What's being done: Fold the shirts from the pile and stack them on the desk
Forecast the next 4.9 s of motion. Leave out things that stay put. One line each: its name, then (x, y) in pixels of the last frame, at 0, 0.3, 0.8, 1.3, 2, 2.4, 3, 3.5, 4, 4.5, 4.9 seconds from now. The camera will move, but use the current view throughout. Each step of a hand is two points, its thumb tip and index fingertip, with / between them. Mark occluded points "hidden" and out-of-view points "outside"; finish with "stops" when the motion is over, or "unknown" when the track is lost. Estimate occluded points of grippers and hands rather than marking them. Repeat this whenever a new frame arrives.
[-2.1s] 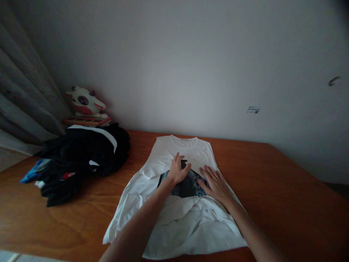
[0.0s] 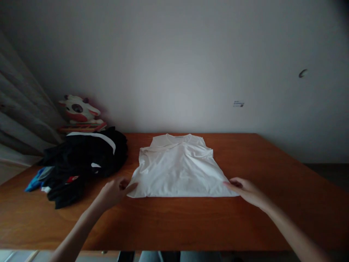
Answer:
white T-shirt with photo print: (179, 167) (178, 168) (177, 187) (176, 192) (175, 190) (178, 187) stops
left hand: (135, 183)/(130, 185) (127, 177)/(124, 181) (110, 208)/(112, 205) (136, 168)/(135, 161) (134, 151)/(135, 153) (145, 145)/(144, 145) (129, 214)/(137, 192) (148, 154)/(147, 153) (146, 154)/(145, 153) (143, 155)/(147, 154) (145, 158)/(151, 158)
right hand: (224, 181)/(227, 185) (231, 176)/(232, 179) (246, 211)/(248, 215) (213, 170)/(217, 173) (223, 157)/(224, 158) (217, 151)/(219, 151) (226, 224)/(215, 201) (203, 151)/(202, 152) (205, 151)/(205, 150) stops

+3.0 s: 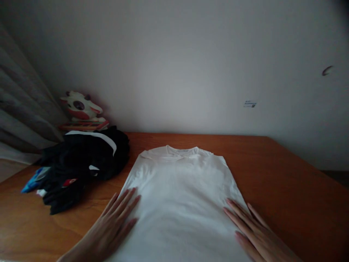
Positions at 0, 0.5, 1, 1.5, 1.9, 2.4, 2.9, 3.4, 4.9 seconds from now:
white T-shirt with photo print: (182, 196) (181, 197) (182, 194) (181, 193) (181, 194) (180, 194) (180, 194) (182, 194) (179, 187)
left hand: (129, 223)/(137, 198) (151, 156)/(149, 154) (148, 155)/(147, 154) (145, 157)/(149, 155) (147, 160)/(154, 159) (142, 156)/(143, 156) (141, 148)/(142, 147) (142, 151)/(141, 152) (152, 176)/(149, 163)
right hand: (238, 242)/(224, 213) (210, 155)/(209, 156) (212, 155)/(212, 153) (213, 155)/(212, 153) (212, 155)/(212, 154) (214, 157)/(210, 153) (218, 158)/(216, 154) (222, 159)/(225, 162) (213, 184)/(212, 173)

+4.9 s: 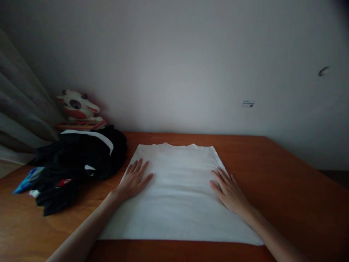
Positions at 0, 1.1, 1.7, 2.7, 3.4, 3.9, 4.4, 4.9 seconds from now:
white T-shirt with photo print: (178, 188) (176, 194) (179, 195) (179, 190) (184, 186) (192, 188) (193, 186) (211, 183)
left hand: (151, 177)/(147, 163) (139, 228)/(142, 200) (180, 168)/(176, 159) (156, 162)/(157, 159) (166, 169)/(165, 159) (170, 171)/(167, 165) (150, 163)/(154, 166) (157, 166)/(157, 169)
right hand: (212, 184)/(211, 173) (222, 220)/(220, 196) (184, 169)/(183, 161) (190, 169)/(190, 159) (187, 175)/(191, 162) (189, 178)/(193, 164) (178, 189)/(172, 169) (192, 174)/(190, 159)

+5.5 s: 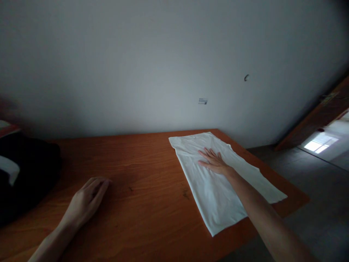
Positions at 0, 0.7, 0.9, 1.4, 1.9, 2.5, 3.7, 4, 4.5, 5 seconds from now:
white T-shirt with photo print: (219, 175) (229, 171) (229, 168) (231, 165) (231, 166) (174, 158) stops
black T-shirt with white trim and red logo: (25, 171) (25, 171) (25, 171) (25, 171) (25, 171) (25, 171) (25, 171) (25, 171) outside outside
left hand: (108, 183)/(109, 184) (112, 185)/(112, 185) (114, 186)/(113, 186) (116, 188)/(116, 187) (117, 188)/(116, 187) (113, 186)/(114, 186) (110, 190)/(114, 185) (47, 180)/(51, 169) outside unknown
right hand: (198, 162)/(199, 152) (201, 160)/(207, 153) (204, 157)/(209, 150) (205, 156)/(210, 149) (203, 158)/(209, 149) (161, 167)/(166, 173) (153, 175)/(161, 180) (154, 174)/(161, 180) (152, 175)/(160, 180) (153, 174)/(160, 177)

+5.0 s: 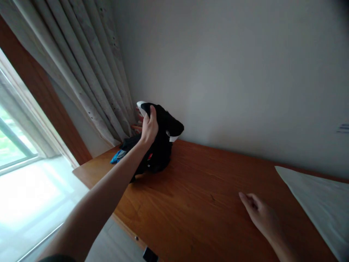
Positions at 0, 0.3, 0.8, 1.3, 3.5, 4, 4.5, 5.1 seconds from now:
black T-shirt with white trim and red logo: (161, 137) (208, 162) (223, 186) (224, 185) (215, 177) (222, 183) (222, 193) (222, 191)
left hand: (156, 104)/(164, 110) (222, 134)/(223, 138) (213, 196)/(212, 181) (200, 171)/(201, 173) unknown
right hand: (240, 194)/(244, 202) (243, 195)/(245, 185) (271, 189)/(276, 190) (276, 191)/(311, 199) (262, 194)/(251, 191) (242, 195)/(247, 196) (276, 189)/(274, 183) (250, 191)/(248, 192)

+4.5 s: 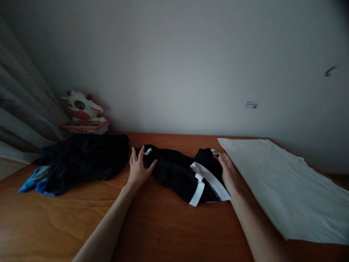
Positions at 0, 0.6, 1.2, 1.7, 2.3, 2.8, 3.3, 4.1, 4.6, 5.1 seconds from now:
black T-shirt with white trim and red logo: (183, 175) (183, 173) (177, 181) (173, 195) (172, 199) (174, 197) (178, 190) (180, 193) (179, 201) (182, 195)
left hand: (153, 158)/(146, 148) (164, 173)/(172, 168) (139, 155)/(145, 164) (156, 166)/(158, 160) (142, 151)/(146, 151) (146, 163)/(148, 153) (149, 161)/(155, 159) (153, 165)/(156, 163) (157, 166)/(157, 160) (150, 158)/(149, 158)
right hand: (218, 157)/(217, 153) (203, 166)/(202, 166) (225, 158)/(217, 162) (206, 165)/(207, 176) (206, 168)/(204, 169) (202, 171)/(201, 164) (214, 164)/(211, 165) (208, 169)/(203, 168) (195, 173)/(196, 170) (204, 167)/(201, 165)

